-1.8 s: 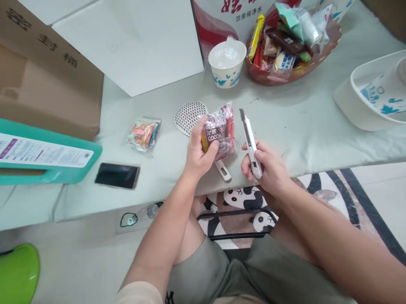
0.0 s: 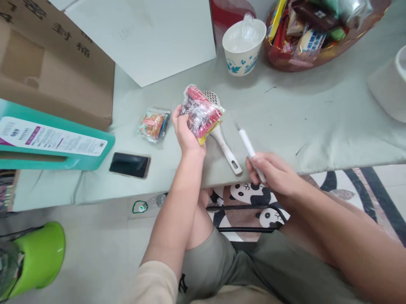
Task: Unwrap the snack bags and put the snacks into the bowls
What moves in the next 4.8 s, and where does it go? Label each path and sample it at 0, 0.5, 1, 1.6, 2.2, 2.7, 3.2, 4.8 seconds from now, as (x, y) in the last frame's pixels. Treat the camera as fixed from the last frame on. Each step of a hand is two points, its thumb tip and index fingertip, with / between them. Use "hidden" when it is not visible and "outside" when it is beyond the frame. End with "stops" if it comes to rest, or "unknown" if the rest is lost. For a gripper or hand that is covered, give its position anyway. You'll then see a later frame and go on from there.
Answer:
white utility knife: (249, 149) (297, 116) (302, 120) stops
clear plastic wrap: (202, 112) (238, 122) (257, 124) (225, 138) (227, 173) (237, 164) (251, 147) (234, 144)
brown cocoa snack packet: (197, 111) (233, 123) (249, 130) (216, 119) (245, 151) (249, 146) (252, 125) (253, 136)
pink wafer packet: (207, 123) (250, 121) (263, 126) (229, 111) (253, 168) (262, 164) (267, 122) (244, 133)
yellow snack packet: (208, 134) (220, 127) (236, 136) (213, 142) (232, 144) (233, 141) (235, 127) (228, 135)
left hand: (183, 111)/(181, 104) (228, 125)/(232, 109) (246, 132)/(254, 117) (206, 110)/(206, 100) (249, 158)/(249, 118) (248, 153)/(247, 119) (255, 137)/(243, 104) (202, 118)/(208, 117)
right hand: (247, 155)/(250, 170) (299, 124)/(305, 117) (255, 146)/(257, 148) (243, 168)/(244, 169) (266, 141)/(267, 143) (292, 122)/(294, 132) (257, 145)/(263, 144) (273, 138)/(267, 132)

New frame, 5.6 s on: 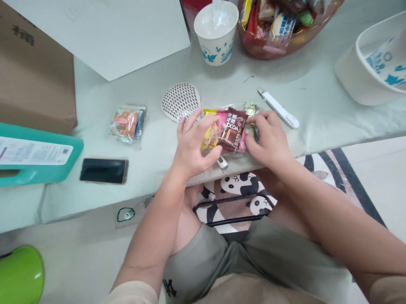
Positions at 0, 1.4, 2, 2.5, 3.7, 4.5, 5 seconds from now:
clear plastic wrap: (227, 150) (210, 158) (222, 153) (233, 160) stops
brown cocoa snack packet: (233, 129) (232, 127) (239, 130) (246, 129) (248, 129) (249, 125) (250, 121)
pink wafer packet: (222, 125) (222, 125) (222, 125) (226, 131) (197, 109) (231, 118) (233, 108)
yellow snack packet: (209, 130) (209, 127) (209, 127) (211, 120) (176, 90) (221, 92) (219, 100)
light green snack packet: (251, 114) (250, 115) (250, 115) (253, 109) (251, 109) (246, 98) (242, 88)
left hand: (223, 149)/(219, 120) (194, 133)/(198, 118) (195, 123)/(193, 121) (225, 138)/(219, 118) (187, 113)/(181, 98) (220, 123)/(212, 107) (237, 129)/(227, 111)
right hand: (247, 136)/(244, 125) (237, 151)/(226, 143) (268, 135)/(260, 139) (240, 138)/(241, 118) (238, 140)/(238, 131) unknown

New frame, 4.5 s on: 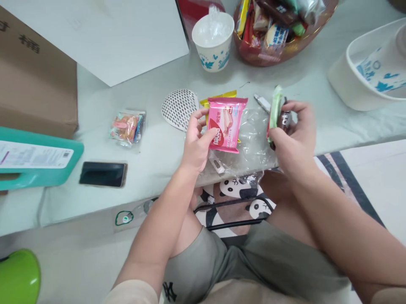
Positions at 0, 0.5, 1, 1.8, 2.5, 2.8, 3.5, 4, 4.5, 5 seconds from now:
clear plastic wrap: (244, 150) (244, 150) (244, 150) (244, 150) (244, 150) (244, 150) (244, 150) (244, 150) (244, 150) (225, 129)
brown cocoa snack packet: (244, 130) (244, 128) (221, 126) (252, 115) (273, 5) (268, 28) (257, 37) (259, 36) (283, 19) (283, 19)
pink wafer packet: (225, 124) (224, 117) (208, 105) (235, 104) outside outside outside (267, 6) outside outside
yellow snack packet: (217, 98) (215, 106) (201, 105) (241, 77) outside outside outside outside outside outside
light green snack packet: (241, 105) (235, 95) (221, 94) (270, 69) outside (244, 20) (239, 29) (239, 29) (239, 29) hidden
left hand: (217, 128)/(209, 112) (232, 134)/(223, 116) (232, 134)/(212, 123) (226, 131)/(217, 112) (232, 129)/(225, 108) (237, 133)/(234, 113) (239, 135)/(236, 115) (237, 135)/(236, 116) (237, 136)/(235, 115) (241, 145)/(241, 129)

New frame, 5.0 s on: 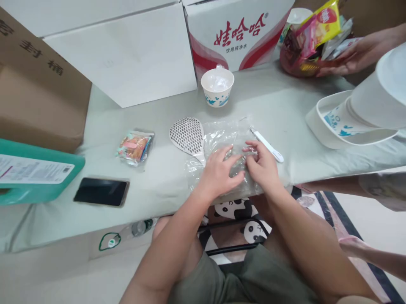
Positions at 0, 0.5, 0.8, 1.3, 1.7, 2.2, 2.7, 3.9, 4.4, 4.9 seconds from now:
clear plastic wrap: (228, 156) (232, 203) (246, 225) (218, 182) (205, 173) (225, 177) (230, 161) (236, 161) (227, 169) (232, 170)
left hand: (241, 171)/(241, 157) (198, 158)/(204, 137) (185, 162)/(227, 178) (194, 145)/(200, 143) (181, 145)/(188, 129) (185, 151)/(193, 137) (184, 141)/(191, 139) (178, 143)/(183, 147) (173, 130)/(179, 138) (184, 136)/(186, 153)
right hand: (245, 157)/(243, 143) (254, 202)/(249, 210) (250, 187)/(242, 179) (252, 147)/(254, 137) (238, 164)/(240, 155) (271, 138)/(271, 138) (247, 153)/(247, 152) (263, 155)/(261, 159) (264, 168)/(251, 179) (261, 152)/(263, 159)

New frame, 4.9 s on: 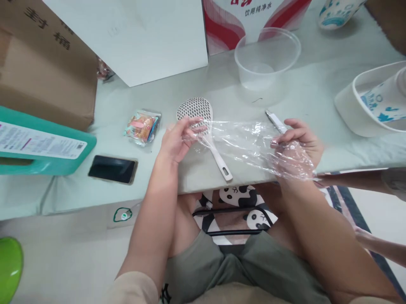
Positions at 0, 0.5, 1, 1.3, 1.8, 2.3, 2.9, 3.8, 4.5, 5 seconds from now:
clear plastic wrap: (244, 145) (239, 146) (233, 141) (237, 139) (233, 134) (235, 135) (241, 134) (235, 136) (218, 134) (220, 171)
left hand: (191, 113)/(192, 133) (195, 131)/(198, 122) (193, 130)/(183, 114) (200, 132)/(198, 127) (198, 121)/(192, 124) (203, 137)/(195, 132) (199, 131)/(195, 123) (183, 118)/(185, 129) (187, 127)/(172, 113) (211, 147)/(209, 115)
right hand: (276, 135)/(277, 143) (298, 122)/(285, 130) (265, 139)/(274, 123) (274, 132)/(287, 117) (267, 131)/(275, 129) (269, 127)/(270, 132) (284, 122)/(280, 125) (284, 127)/(287, 131) (265, 139)/(269, 131) (227, 169)/(222, 152)

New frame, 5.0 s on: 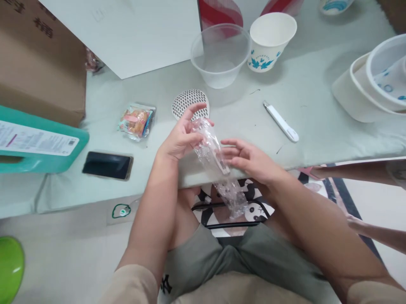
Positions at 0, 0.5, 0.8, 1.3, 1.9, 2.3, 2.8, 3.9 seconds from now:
clear plastic wrap: (217, 165) (213, 160) (224, 134) (213, 121) (203, 123) (199, 133) hidden (253, 148)
left hand: (207, 140)/(204, 106) (200, 114)/(188, 96) (217, 122)/(225, 119) (222, 120)/(210, 122) (199, 107)/(196, 111) (194, 104)/(194, 109) unknown
right hand: (224, 162)/(219, 145) (213, 174)/(213, 172) (224, 151)/(227, 153) (224, 153)/(230, 147) (241, 151)/(232, 157) (222, 170)/(218, 178) (223, 168)/(219, 149) (283, 159)/(245, 154)

